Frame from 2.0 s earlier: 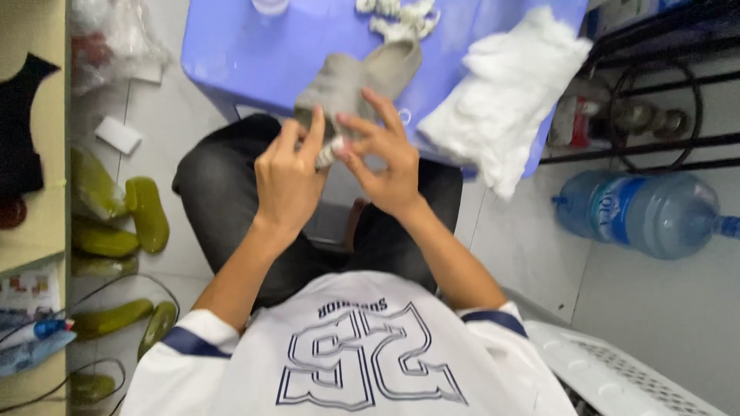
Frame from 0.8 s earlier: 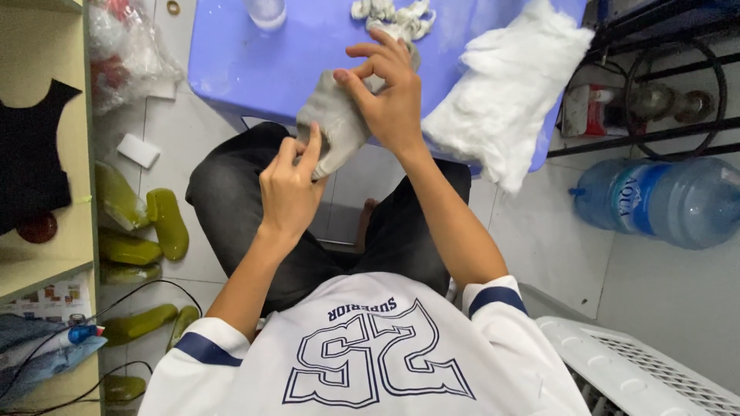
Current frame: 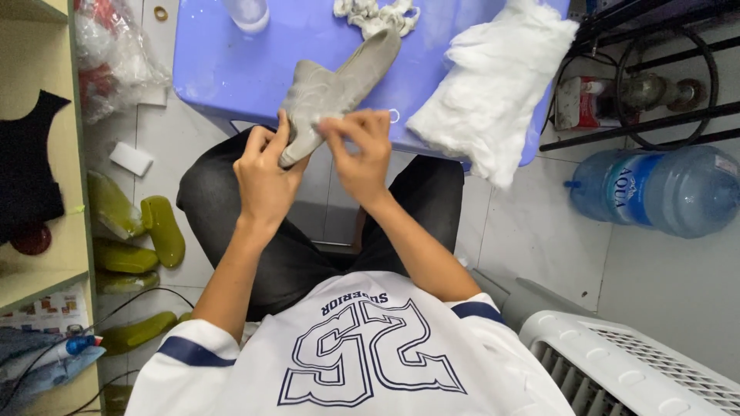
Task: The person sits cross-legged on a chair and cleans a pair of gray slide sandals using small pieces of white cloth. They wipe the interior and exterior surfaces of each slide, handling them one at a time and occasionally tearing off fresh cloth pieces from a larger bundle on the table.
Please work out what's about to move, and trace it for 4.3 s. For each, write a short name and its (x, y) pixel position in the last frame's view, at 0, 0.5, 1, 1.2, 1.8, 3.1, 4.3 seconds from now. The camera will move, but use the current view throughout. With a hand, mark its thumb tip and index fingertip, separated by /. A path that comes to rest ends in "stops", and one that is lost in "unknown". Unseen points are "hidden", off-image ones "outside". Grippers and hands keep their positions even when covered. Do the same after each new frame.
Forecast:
gray slide sandal: (335, 92) (326, 100) (332, 96) (317, 96) (337, 81) (291, 91) (296, 80)
small soiled cotton wad: (320, 122) (346, 71) (296, 128) (408, 70) (360, 110) (366, 92) hidden
left hand: (304, 149)/(286, 113) (305, 153)/(279, 118) (301, 160)/(283, 122) (257, 138)/(259, 107) (336, 131)/(323, 50) (361, 112)/(355, 58) (360, 122)/(366, 67)
right hand: (321, 126)/(322, 125) (356, 72)/(354, 71) (301, 131)/(302, 128) (412, 57)/(404, 57) (365, 108)/(364, 102) (368, 93)/(370, 92) (382, 92)/(389, 90)

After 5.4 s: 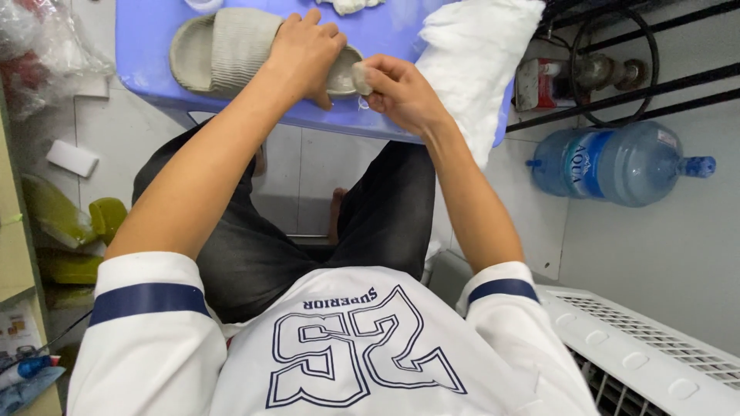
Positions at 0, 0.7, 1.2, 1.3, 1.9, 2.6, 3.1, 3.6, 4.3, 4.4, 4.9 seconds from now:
gray slide sandal: (261, 55) (252, 49) (258, 59) (256, 55) (290, 77) (287, 78) (286, 81) (289, 79) (294, 85) (289, 73) (276, 83)
small soiled cotton wad: (362, 79) (327, 110) (337, 107) (338, 106) (349, 103) (353, 99) (324, 101) (348, 117) (338, 125) (328, 112) (384, 109)
left hand: (328, 109)/(333, 48) (301, 124)/(336, 57) (298, 126)/(324, 70) (299, 125)/(316, 66) (283, 132)/(312, 21) (270, 112)/(299, 55) (274, 110)/(297, 55) (280, 116)/(299, 48) (281, 121)/(302, 51) (278, 115)/(302, 38) (268, 127)/(278, 29)
right hand: (361, 71)/(359, 77) (331, 107)/(321, 111) (336, 76)/(353, 83) (338, 77)/(345, 81) (360, 103)/(361, 110) (354, 102)/(360, 102) (329, 103)/(329, 103) (344, 115)/(341, 115) (337, 128)/(332, 124) (327, 116)/(323, 115) (391, 105)/(393, 99)

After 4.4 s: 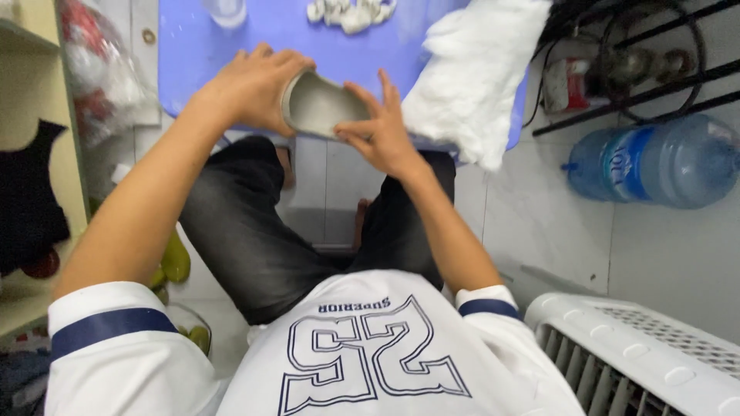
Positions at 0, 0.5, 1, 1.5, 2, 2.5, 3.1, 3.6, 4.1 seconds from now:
gray slide sandal: (303, 99) (292, 108) (297, 114) (299, 122) (292, 122) (289, 120) (286, 118) (287, 120) (314, 122)
small soiled cotton wad: (339, 132) (391, 126) (396, 147) (370, 157) (366, 157) (354, 156) (339, 154) (351, 147) (350, 122)
left hand: (294, 136)/(314, 69) (286, 147)/(293, 63) (359, 167)/(383, 115) (377, 156)/(384, 126) (376, 158)/(373, 134) (373, 149)/(354, 147) (359, 140)/(324, 154) (365, 150)/(331, 159) (360, 157)/(348, 141)
right hand: (338, 135)/(335, 134) (397, 122)/(399, 116) (398, 151)/(397, 130) (370, 158)/(370, 139) (360, 165)/(364, 141) (356, 137)/(357, 126) (337, 153)/(332, 147) (350, 154)/(348, 146) (348, 119)/(344, 112)

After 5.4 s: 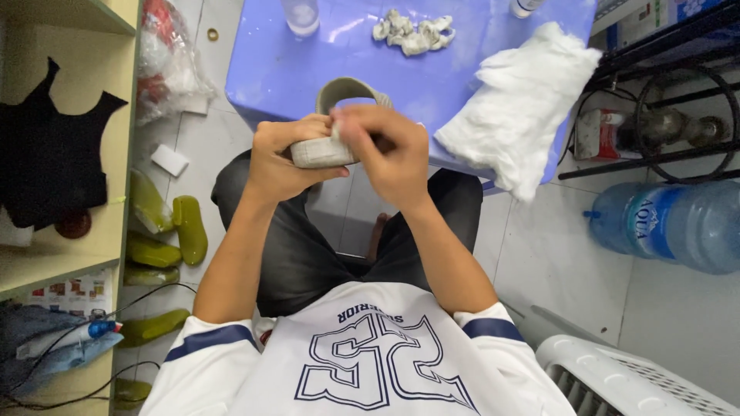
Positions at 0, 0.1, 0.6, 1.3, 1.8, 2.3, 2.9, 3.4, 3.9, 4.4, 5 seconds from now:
gray slide sandal: (335, 125) (332, 118) (323, 119) (307, 113) (352, 108) (343, 107) (340, 105) (339, 98) (340, 103) (340, 97) (358, 83)
small soiled cotton wad: (339, 128) (335, 126) (326, 117) (299, 125) (385, 105) (321, 139) (318, 149) (331, 131) (362, 99) (395, 102) (348, 120)
left hand: (358, 165)/(337, 147) (353, 163)/(332, 143) (332, 163)/(307, 139) (310, 151)/(289, 127) (334, 151)/(322, 139) (325, 158)/(318, 146) (328, 159)/(318, 151) (330, 151)/(314, 142) (327, 156)/(313, 130) (322, 150)/(313, 127) (345, 135)/(332, 106)
right hand: (342, 127)/(340, 127) (337, 124)/(335, 124) (327, 115)/(330, 118) (298, 133)/(301, 137) (388, 105)/(389, 98) (319, 137)/(320, 138) (322, 153)/(325, 153) (333, 134)/(336, 143) (367, 98)/(365, 104) (403, 107)/(404, 95) (352, 121)/(350, 113)

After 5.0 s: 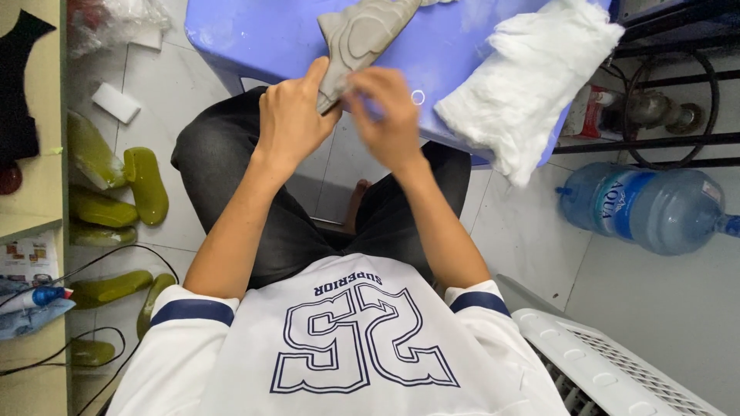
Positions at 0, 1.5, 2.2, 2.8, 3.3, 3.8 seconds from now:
gray slide sandal: (356, 39) (342, 72) (358, 84) (381, 69) (384, 52) (387, 47)
small soiled cotton wad: (346, 88) hidden (413, 29) (443, 35) (401, 51) (436, 18)
left hand: (336, 102)/(324, 65) (354, 105)/(339, 80) (348, 77)/(339, 78) (340, 77)/(336, 68) (376, 95)/(365, 23) (377, 100)/(367, 30)
right hand: (350, 90)/(349, 80) (384, 21)/(385, 36) (414, 31)/(412, 41) (449, 41)/(448, 32) (401, 71)/(401, 51) (426, 34)/(430, 57)

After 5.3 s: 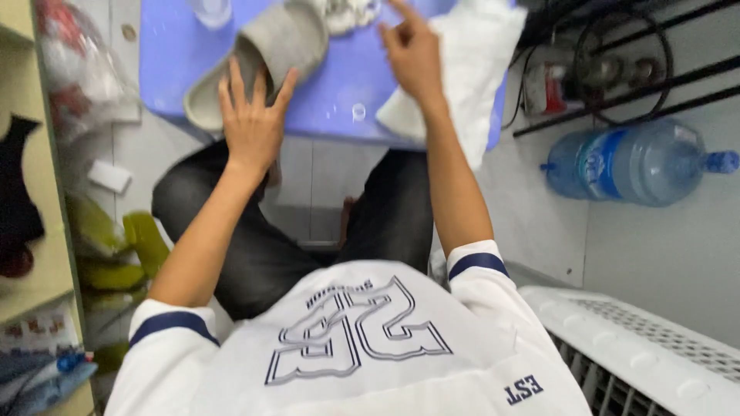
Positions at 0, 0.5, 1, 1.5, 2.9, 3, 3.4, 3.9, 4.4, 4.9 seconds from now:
gray slide sandal: (259, 60) (304, 85) stops
clean white cotton piece: hidden hidden hidden hidden (482, 98) (485, 102) (496, 113) (419, 193) (413, 148) (330, 111)
left hand: (271, 95)/(295, 69) (372, 127)/(344, 82) (437, 70)/(466, 55) (469, 97)/(490, 43) (467, 96)/(490, 74) (459, 80)/(481, 79) (453, 83)/(480, 75) (453, 76)/(477, 69) (408, 138)/(404, 133) (268, 126)/(264, 105)
right hand: (382, 25)/(385, 3) (430, 37)/(427, 43) (460, 86)/(456, 91) (441, 127)/(463, 109) (484, 118)/(479, 100) (482, 120)/(475, 116) (482, 127)/(494, 100) (427, 192)/(418, 190) (413, 151)/(411, 134) (340, 123)/(334, 109)

